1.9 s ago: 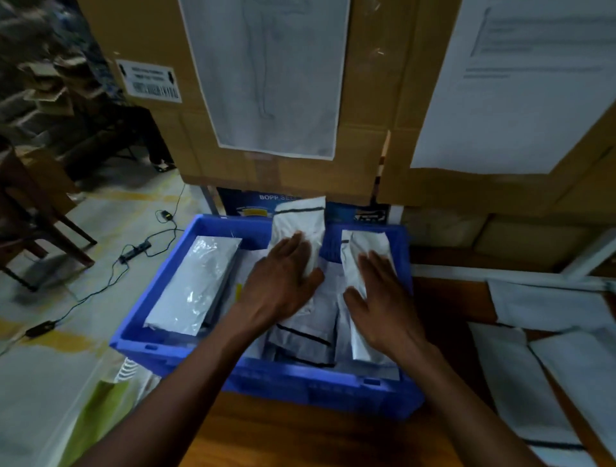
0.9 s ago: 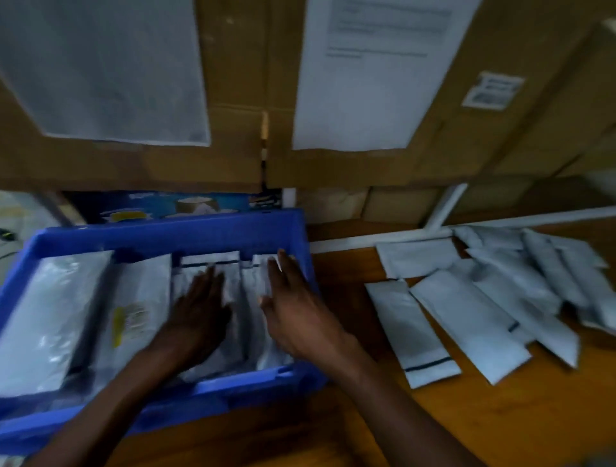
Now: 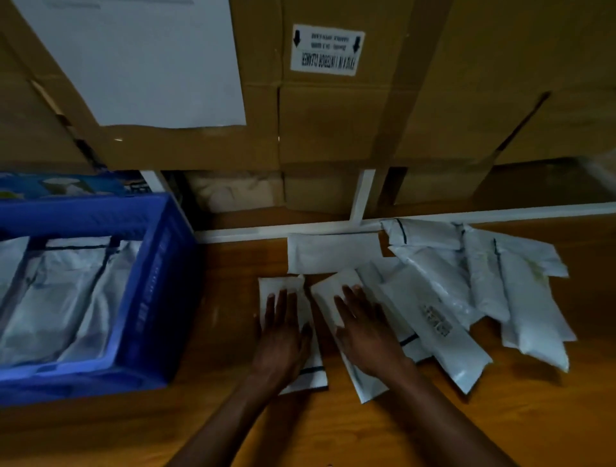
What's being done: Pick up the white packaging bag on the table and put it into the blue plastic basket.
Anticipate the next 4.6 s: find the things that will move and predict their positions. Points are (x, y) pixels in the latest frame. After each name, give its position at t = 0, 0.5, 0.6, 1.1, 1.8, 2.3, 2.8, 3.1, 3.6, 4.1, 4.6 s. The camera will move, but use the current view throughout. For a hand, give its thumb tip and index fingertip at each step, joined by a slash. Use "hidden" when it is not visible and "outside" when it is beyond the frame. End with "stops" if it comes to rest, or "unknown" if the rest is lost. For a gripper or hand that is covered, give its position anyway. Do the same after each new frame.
white packaging bag with black stripe: (291, 333) (288, 334) (291, 333) (283, 341) (277, 339) (231, 290) outside (22, 276) (48, 299) (44, 289) (44, 289)
white packaging bag: (354, 332) (354, 331) (355, 331) (362, 348) (351, 356) (327, 298) (89, 248) (87, 286) (106, 298) (105, 293) (105, 293)
left hand: (308, 321)/(290, 292) (311, 343)/(301, 312) (309, 346)/(301, 311) (304, 353)/(293, 321) (296, 353)/(287, 317) (253, 290)/(242, 255) outside (42, 291)/(41, 248) (73, 298)/(71, 263) (108, 267)/(104, 228) (362, 307)/(350, 277)
right hand: (338, 331)/(340, 305) (345, 336)/(340, 310) (351, 330)/(341, 309) (347, 356)/(351, 325) (337, 359)/(336, 336) (320, 301)/(321, 287) (70, 251)/(95, 238) (78, 272)/(99, 244) (107, 302)/(121, 260) (202, 279)/(217, 241) (407, 320)/(406, 297)

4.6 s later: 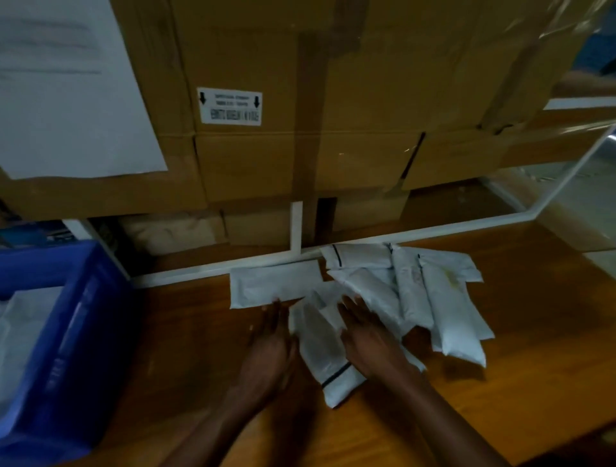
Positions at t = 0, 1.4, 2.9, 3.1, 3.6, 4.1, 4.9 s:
white packaging bag with black stripe: (323, 351) (278, 343) outside outside outside stops
white packaging bag with barcode: (371, 332) (355, 326) (21, 354) (6, 356) stops
plump white packaging bag with yellow label: (452, 310) (452, 310) (452, 310) (452, 310) (452, 310) (452, 310) (465, 305)
left hand: (295, 330)/(285, 302) (296, 354)/(285, 312) outside outside (22, 302)/(22, 263) (301, 287)/(283, 259) (432, 290)/(430, 261)
right hand: (343, 337)/(342, 316) (338, 325)/(339, 299) outside/(23, 309) outside/(11, 308) (67, 319)/(92, 267) (355, 290)/(366, 257) (458, 297)/(464, 279)

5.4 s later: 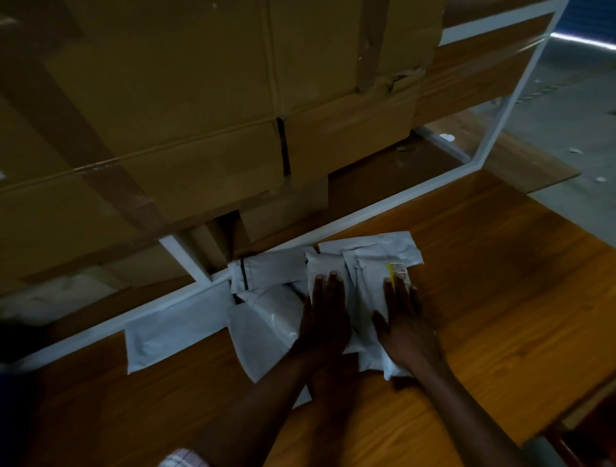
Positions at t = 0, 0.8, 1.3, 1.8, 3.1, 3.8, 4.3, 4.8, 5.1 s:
plump white packaging bag with barcode: (330, 300) (63, 364) outside outside hidden hidden hidden outside outside
plump white packaging bag with yellow label: (387, 310) (157, 365) outside outside outside stops
flat white packaging bag with black stripe: (262, 351) (262, 351) (262, 351) (262, 351) (262, 351) (257, 383) (245, 390) (221, 390) (95, 406)
glossy white packaging bag: (277, 313) (277, 313) (277, 313) (277, 313) (277, 313) (304, 342) (306, 348) (290, 364) (200, 372)
left hand: (341, 308)/(337, 273) (50, 393)/(44, 332) outside outside (113, 366)/(102, 328) (266, 383)/(243, 350) (268, 393)/(247, 358) (225, 402)/(222, 362) (85, 418)/(80, 367)
right hand: (375, 310)/(391, 278) (112, 366)/(159, 305) outside outside (191, 347)/(193, 306) (292, 344)/(299, 310) (287, 359)/(286, 321) (274, 371)/(275, 332) (171, 390)/(192, 331)

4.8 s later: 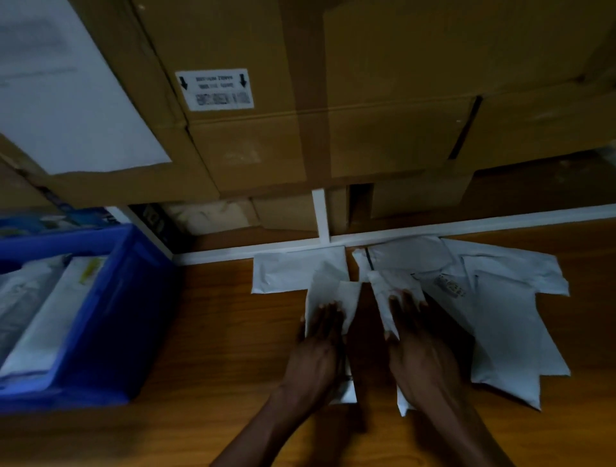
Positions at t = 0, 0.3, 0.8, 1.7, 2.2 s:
flat white packaging bag with black stripe: (330, 335) (217, 310) outside outside outside
glossy white packaging bag: (404, 337) (327, 312) outside outside outside
left hand: (338, 344)/(339, 311) (261, 306)/(259, 269) outside outside outside
right hand: (390, 337)/(396, 304) (324, 312)/(341, 273) outside outside outside

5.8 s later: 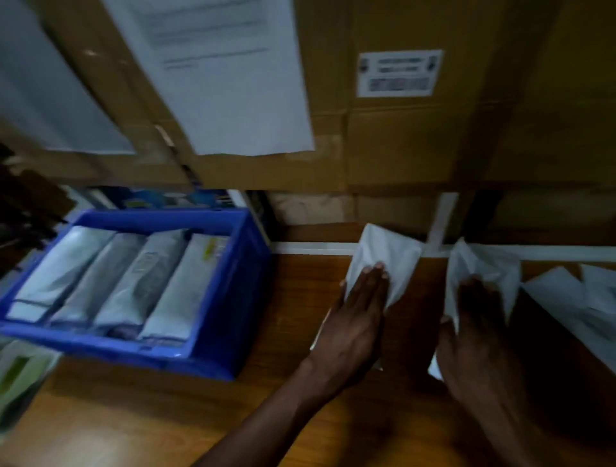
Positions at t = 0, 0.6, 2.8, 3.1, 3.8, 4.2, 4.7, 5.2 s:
flat white packaging bag: (371, 294) outside hidden hidden hidden hidden hidden hidden
white packaging bag with black stripe: (476, 308) (127, 255) hidden hidden hidden hidden hidden hidden
white packaging bag with yellow label: hidden hidden outside outside outside outside outside (545, 359)
left hand: (373, 316)/(381, 272) (39, 257)/(26, 210) unknown
right hand: (452, 320)/(472, 286) (104, 270)/(127, 231) outside outside outside outside outside outside

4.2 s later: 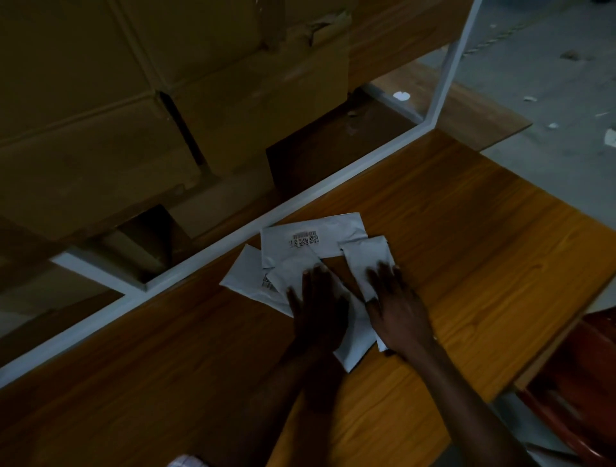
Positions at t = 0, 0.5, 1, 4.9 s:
white packaging bag: (377, 289) (372, 313) (300, 334) hidden
white packaging bag with yellow label: (322, 308) (308, 323) (231, 358) hidden
left hand: (343, 297)/(322, 271) (329, 319)/(319, 285) (236, 357)/(240, 315) unknown
right hand: (368, 298)/(371, 274) (346, 321)/(358, 292) (299, 344)/(309, 305) unknown

